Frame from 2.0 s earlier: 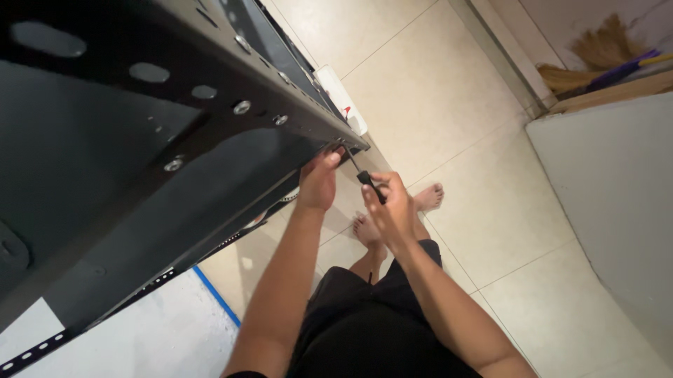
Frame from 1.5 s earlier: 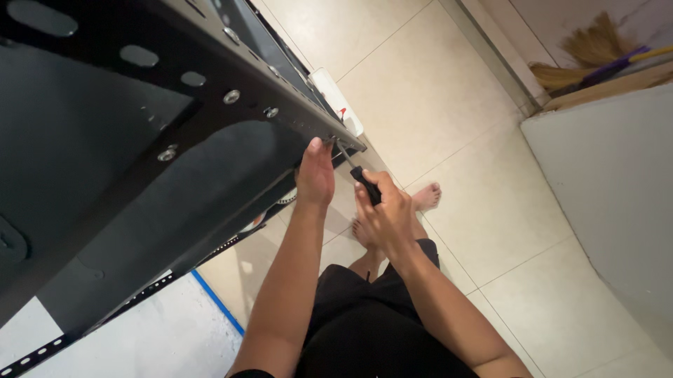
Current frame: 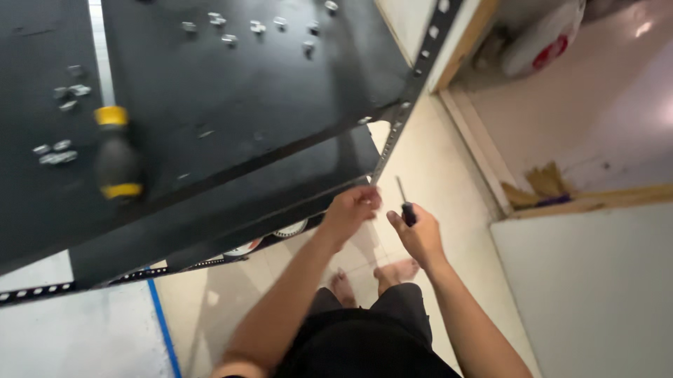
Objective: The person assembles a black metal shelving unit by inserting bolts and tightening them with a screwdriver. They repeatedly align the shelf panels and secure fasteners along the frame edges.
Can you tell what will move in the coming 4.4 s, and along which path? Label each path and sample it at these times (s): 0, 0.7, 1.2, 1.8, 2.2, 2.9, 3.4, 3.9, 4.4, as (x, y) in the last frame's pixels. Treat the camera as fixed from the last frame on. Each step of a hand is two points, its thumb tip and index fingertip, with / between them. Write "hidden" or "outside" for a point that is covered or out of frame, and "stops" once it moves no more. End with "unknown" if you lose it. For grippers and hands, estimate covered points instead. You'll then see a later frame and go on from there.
black-handled screwdriver: (407, 209) (290, 36) (346, 132) (382, 192) (376, 188) (382, 185) stops
left hand: (382, 199)/(386, 192) (237, 29)/(233, 26) (337, 239)/(343, 235) (330, 172)/(336, 171) (338, 170)/(344, 171) (352, 166)/(359, 170) (356, 168)/(362, 176) stops
right hand: (387, 208)/(399, 215) (299, 58)/(307, 40) unknown

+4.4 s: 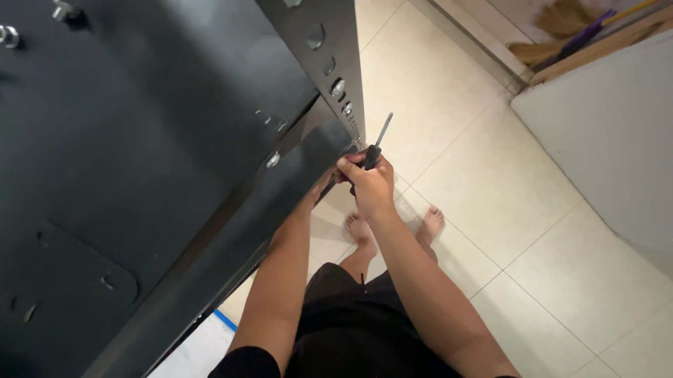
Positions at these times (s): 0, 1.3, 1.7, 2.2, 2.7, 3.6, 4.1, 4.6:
black-handled screwdriver: (372, 154) (367, 193) (370, 191) (373, 190) (370, 192) stops
left hand: (332, 148)/(341, 149) (329, 150)/(332, 138) stops
right hand: (343, 160)/(351, 161) (370, 201)/(368, 185) (372, 203)/(364, 191) (373, 198)/(382, 185) (370, 202)/(380, 192) (369, 202)/(376, 191) (369, 194)/(372, 190) (365, 198)/(365, 187)

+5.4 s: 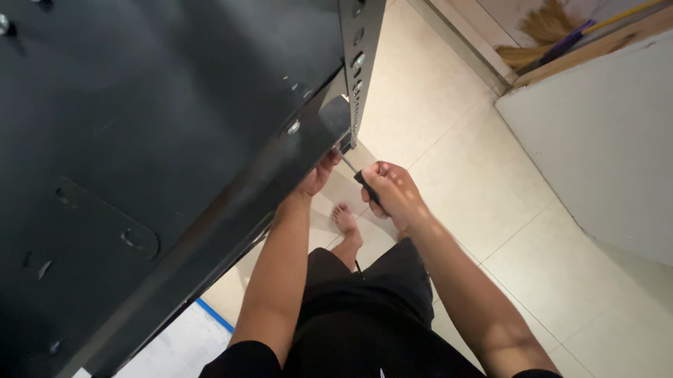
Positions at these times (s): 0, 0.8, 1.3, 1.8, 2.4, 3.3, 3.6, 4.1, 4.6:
black-handled screwdriver: (361, 178) (377, 183) outside (141, 51) (396, 306) outside outside outside outside
left hand: (320, 142)/(324, 136) (115, 242)/(123, 230) unknown
right hand: (365, 170)/(364, 181) (359, 198)/(386, 200) (27, 57)/outside (117, 82)/(132, 61) (392, 327)/(390, 318) outside outside outside outside

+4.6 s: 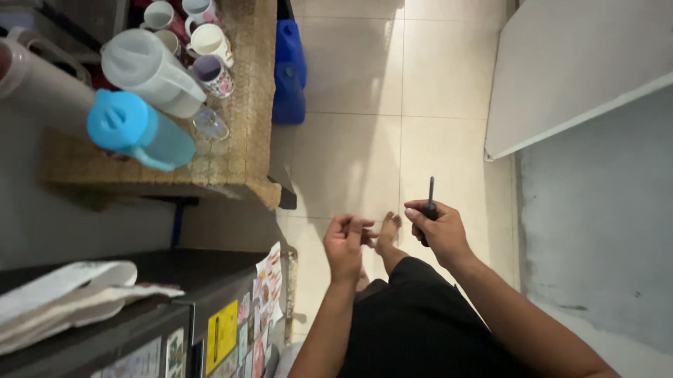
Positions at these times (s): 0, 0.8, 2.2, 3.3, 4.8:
black-handled screwdriver: (430, 209) (507, 132) outside outside outside
left hand: (357, 217)/(359, 217) (427, 128)/(427, 125) outside outside outside
right hand: (408, 212)/(406, 208) (488, 128)/(482, 127) outside outside outside

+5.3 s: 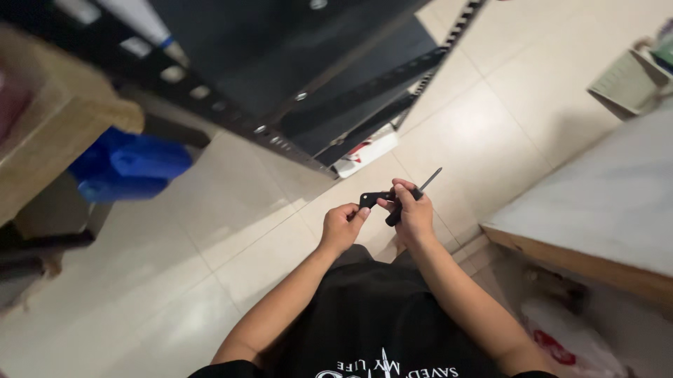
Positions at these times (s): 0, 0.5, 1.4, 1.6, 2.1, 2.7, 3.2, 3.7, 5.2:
black-handled screwdriver: (414, 195) (511, 184) (552, 98) (540, 78) (571, 17) outside outside outside outside
black L-shaped corner bracket: (373, 198) (468, 183) (508, 115) (501, 101) (537, 52) outside outside outside outside
left hand: (368, 209)/(365, 217) (392, 93)/(401, 99) (400, 65)/(415, 78) (406, 63)/(420, 67) (400, 81)/(416, 84) (395, 103)/(394, 104) (392, 115)/(401, 106) (403, 111)/(397, 101) (406, 105)/(389, 99)
right hand: (400, 186)/(394, 182) (495, 174)/(489, 170) (532, 95)/(523, 97) (522, 79)/(512, 82) (552, 24)/(543, 32) outside outside outside outside

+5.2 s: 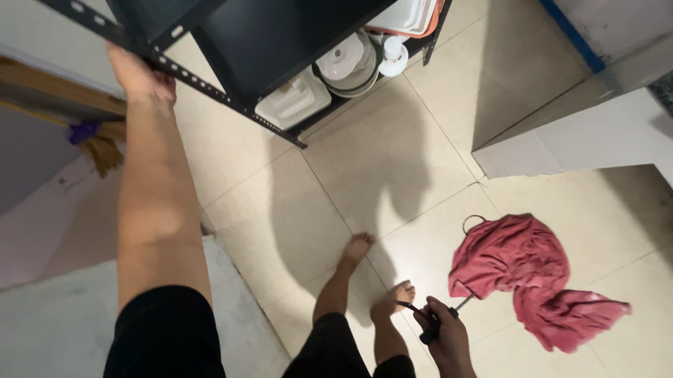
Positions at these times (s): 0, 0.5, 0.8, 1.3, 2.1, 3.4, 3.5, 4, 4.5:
black-handled screwdriver: (448, 314) (450, 320) (459, 322) (486, 358) outside outside outside (430, 270) (325, 142)
black L-shaped corner bracket: (412, 308) (411, 310) (427, 306) (441, 355) outside outside outside (372, 286) (294, 148)
left hand: (107, 30)/(142, 25) (115, 33)/(144, 43) (120, 50)/(150, 46) (361, 336)/(368, 333) outside outside outside (360, 300)/(356, 293) (285, 159)/(290, 158)
right hand: (434, 303)/(428, 300) (437, 309)/(430, 304) (450, 303)/(446, 302) (472, 344)/(462, 339) outside outside outside (405, 279)/(399, 274) (298, 157)/(302, 159)

